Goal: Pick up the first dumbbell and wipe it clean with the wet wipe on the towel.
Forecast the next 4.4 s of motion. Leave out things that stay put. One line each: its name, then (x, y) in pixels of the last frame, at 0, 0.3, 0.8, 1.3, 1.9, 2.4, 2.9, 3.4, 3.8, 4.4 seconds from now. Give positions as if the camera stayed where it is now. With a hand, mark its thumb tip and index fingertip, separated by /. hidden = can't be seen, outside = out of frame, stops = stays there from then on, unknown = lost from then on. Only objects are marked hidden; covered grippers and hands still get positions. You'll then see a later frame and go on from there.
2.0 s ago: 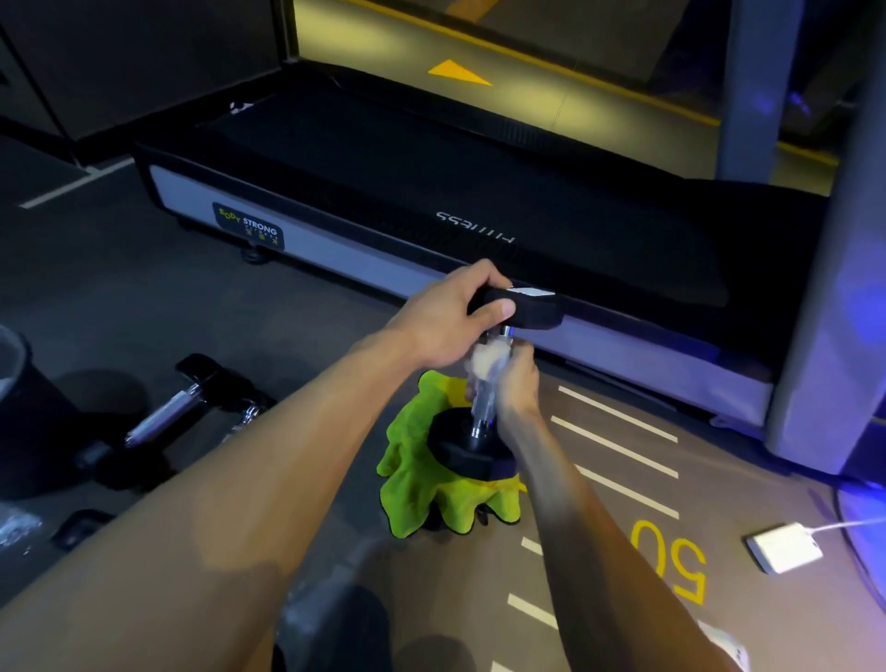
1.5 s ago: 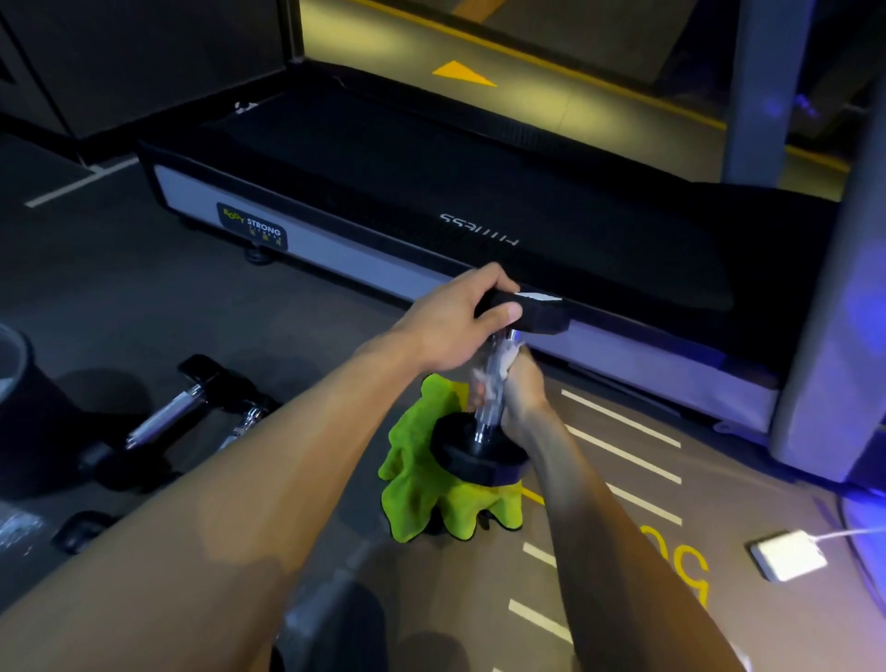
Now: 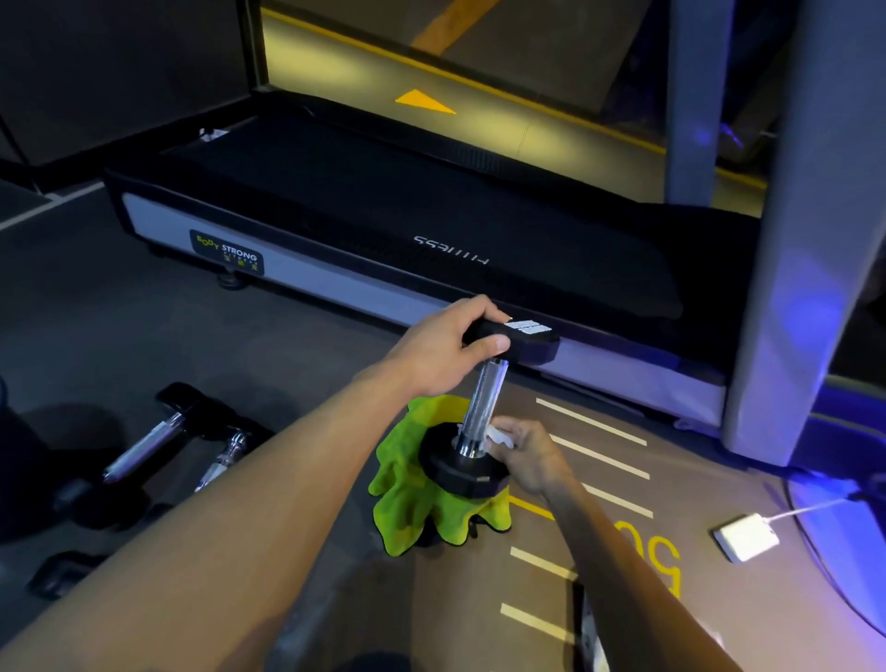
black angular dumbbell with chrome handle: (483, 403) (483, 400) (488, 396) (494, 388) (499, 389) (498, 385) (495, 391) (488, 390) (484, 406) (473, 390)
white wet wipe: (500, 436) (481, 432) (474, 413) (477, 405) (502, 364) (498, 373) (495, 383) (472, 420) (479, 437) (474, 428)
left hand: (504, 341)/(506, 325) (505, 335)/(506, 320) (512, 332)/(511, 320) (519, 325)/(516, 314) (516, 331)/(519, 319) (515, 327)/(518, 316) (523, 332)/(524, 319) (500, 329)/(501, 317) (496, 346)/(500, 330) (473, 366)/(476, 366)
right hand: (480, 448)/(473, 448) (472, 432)/(469, 425) (455, 408)/(469, 405) (482, 408)/(512, 372) (515, 354)/(500, 346) (507, 348)/(491, 349) (519, 375)/(491, 379) (475, 412)/(464, 423) (465, 458)/(470, 441) (466, 440)/(467, 439)

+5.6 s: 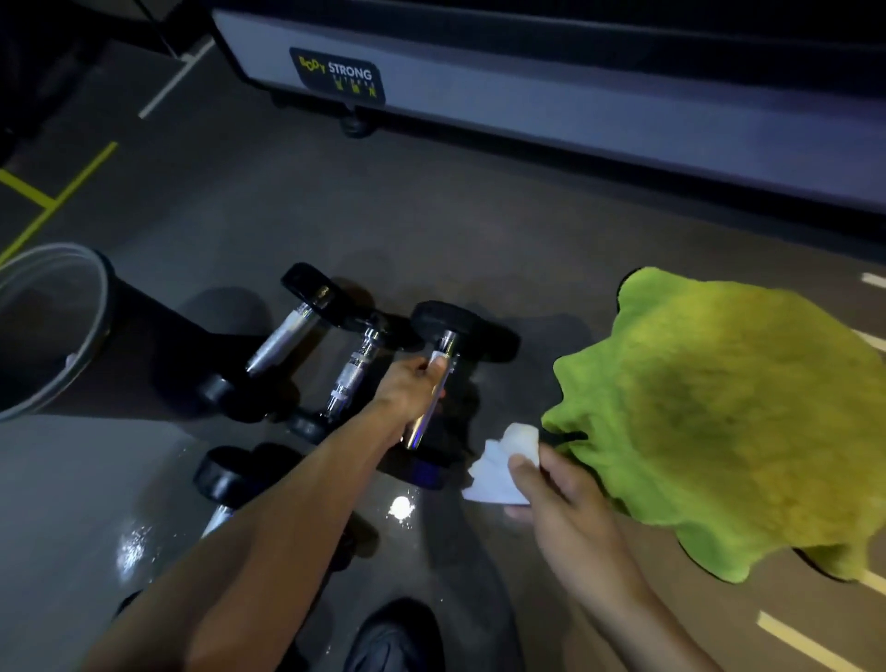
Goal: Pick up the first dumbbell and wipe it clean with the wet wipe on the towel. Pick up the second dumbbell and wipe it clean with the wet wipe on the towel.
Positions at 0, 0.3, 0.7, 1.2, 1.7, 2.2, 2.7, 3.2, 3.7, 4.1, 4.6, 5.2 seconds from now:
black round dumbbell with knurled chrome handle: (352, 377) (352, 377) (352, 377) (350, 382) (440, 342) outside hidden hidden outside outside outside outside
white wet wipe: (503, 467) (506, 453) (484, 450) (507, 445) (598, 523) outside outside outside outside outside outside outside
left hand: (444, 355)/(447, 376) (450, 356)/(446, 378) (368, 338)/(355, 344) (370, 339)/(372, 353) (422, 242)/(422, 220) outside outside unknown
right hand: (509, 459)/(495, 473) (514, 444)/(505, 456) (495, 434)/(490, 450) (524, 429)/(505, 438) (631, 505)/(598, 522) outside outside outside outside outside outside/(855, 461) outside

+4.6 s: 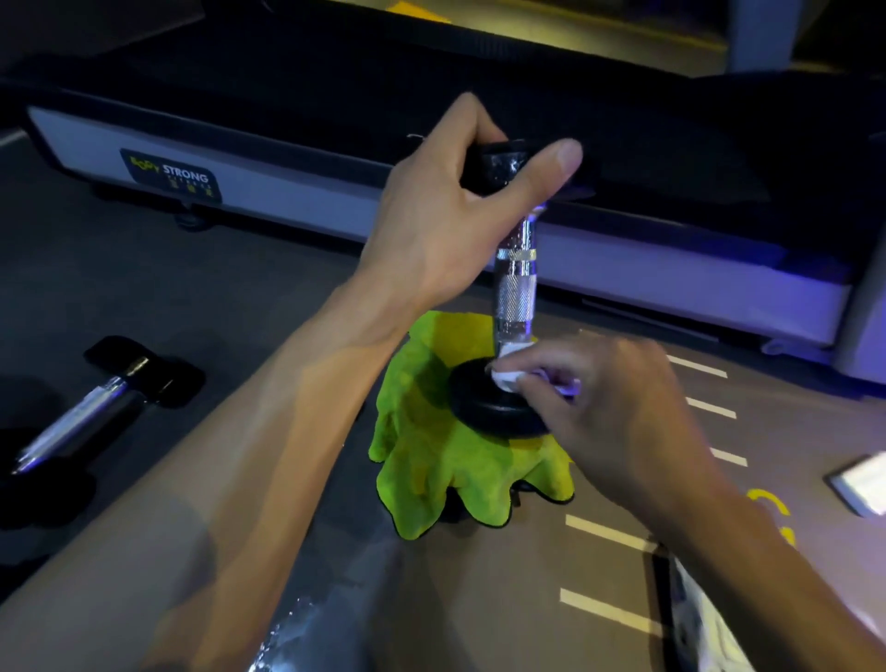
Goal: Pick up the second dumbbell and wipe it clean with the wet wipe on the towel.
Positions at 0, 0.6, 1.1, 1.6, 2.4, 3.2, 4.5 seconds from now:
black round dumbbell with knurled chrome handle: (516, 296) (514, 293) (514, 286) (518, 284) (516, 279) (522, 271) (516, 265)
white wet wipe: (514, 366) (631, 314) (516, 345) (510, 313) (521, 288) (517, 228) (535, 245)
left hand: (567, 144)/(491, 177) (571, 148)/(507, 173) (566, 146)/(503, 176) (591, 150)/(525, 174) (574, 142)/(521, 172) (561, 122)/(535, 172) (558, 116)/(529, 167)
right hand: (513, 372)/(495, 371) (639, 279)/(645, 280) (525, 383)/(504, 380) (504, 341)/(490, 334) (511, 324)/(497, 316) (524, 286)/(531, 221) (515, 273)/(509, 244)

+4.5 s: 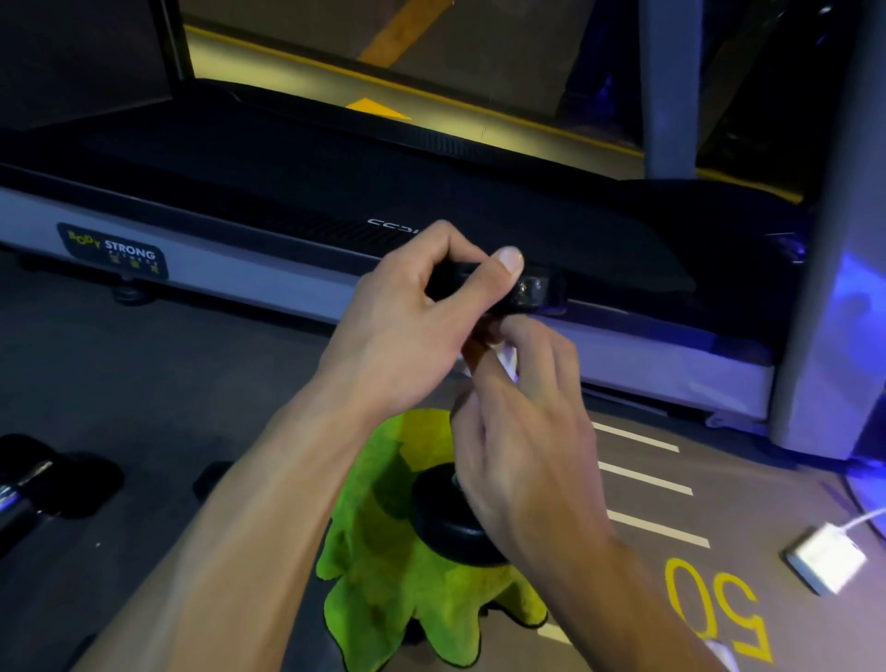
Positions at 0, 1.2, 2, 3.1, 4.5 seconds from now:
white wet wipe: (498, 359) (475, 467) (478, 507) (545, 476) (497, 462)
left hand: (517, 249)/(491, 290) (508, 245)/(482, 289) (503, 269)/(486, 292) (500, 254)/(477, 291) (490, 249)/(462, 292)
right hand: (479, 390)/(472, 355) (481, 478)/(454, 487) (516, 524)/(472, 528) (540, 447)/(549, 465) (516, 476)/(497, 473)

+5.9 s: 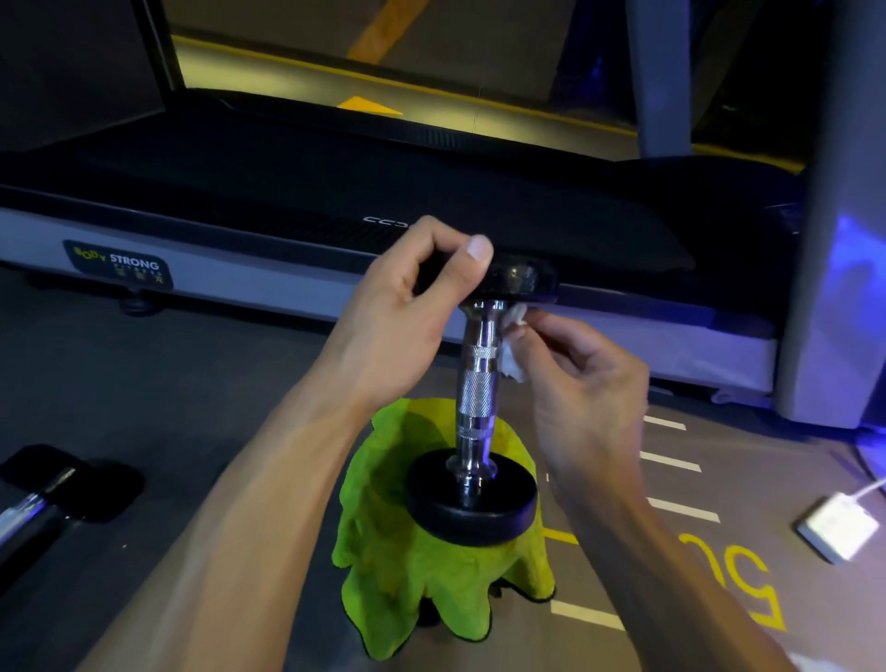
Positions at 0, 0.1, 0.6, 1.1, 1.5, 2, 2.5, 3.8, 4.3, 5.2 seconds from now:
black round dumbbell with knurled chrome handle: (478, 392) (477, 392) (471, 390) (471, 392) (470, 395) (440, 402) (447, 398) (436, 412) (445, 415) (449, 401)
white wet wipe: (512, 346) (509, 338) (492, 344) (470, 410) (513, 355) (452, 349) (424, 390) (468, 483) (438, 492) (437, 426)
left hand: (481, 244)/(481, 276) (477, 243)/(478, 273) (475, 243)/(467, 280) (458, 250)/(455, 277) (451, 252)/(452, 278) (465, 272)/(435, 266) (474, 274)/(430, 278) (468, 280)/(435, 275) (488, 286)/(452, 276) (475, 269)/(449, 267)
right hand: (516, 330)/(514, 312) (515, 334)/(514, 319) (458, 393)/(465, 323) (463, 407)/(472, 380) (526, 335)/(520, 332) (453, 372)/(451, 330) (440, 407)/(414, 383) (486, 486)/(479, 503) (443, 492)/(427, 499) (453, 379)/(456, 396)

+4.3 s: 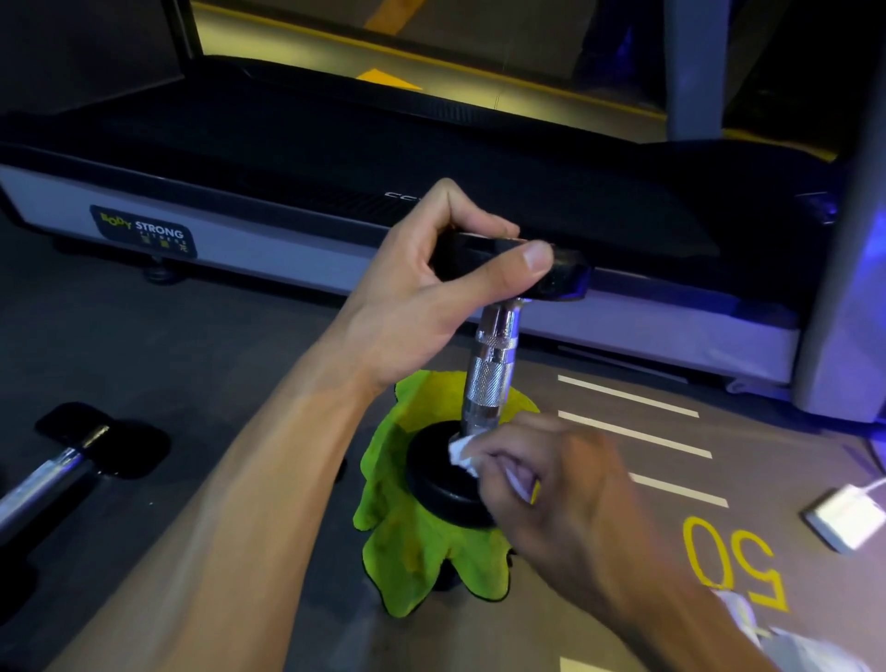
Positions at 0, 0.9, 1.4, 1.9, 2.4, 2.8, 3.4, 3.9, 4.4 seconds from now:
white wet wipe: (473, 456) (476, 392) (562, 397) (496, 426) (453, 415) (476, 400) (475, 401) (472, 416) (489, 423)
left hand: (540, 253)/(501, 243) (526, 236)/(495, 235) (519, 235)/(489, 235) (519, 239)/(486, 234) (514, 233)/(472, 237) (515, 230)/(465, 235) (521, 242)/(471, 241) (531, 245)/(480, 243) (505, 245)/(464, 241)
right hand: (478, 456)/(462, 462) (492, 347)/(495, 364) (602, 353)/(593, 352) (529, 396)/(528, 386) (525, 316)/(440, 384) (464, 435)/(478, 372) (464, 421)/(473, 381) (451, 450)/(447, 401) (461, 456)/(458, 380)

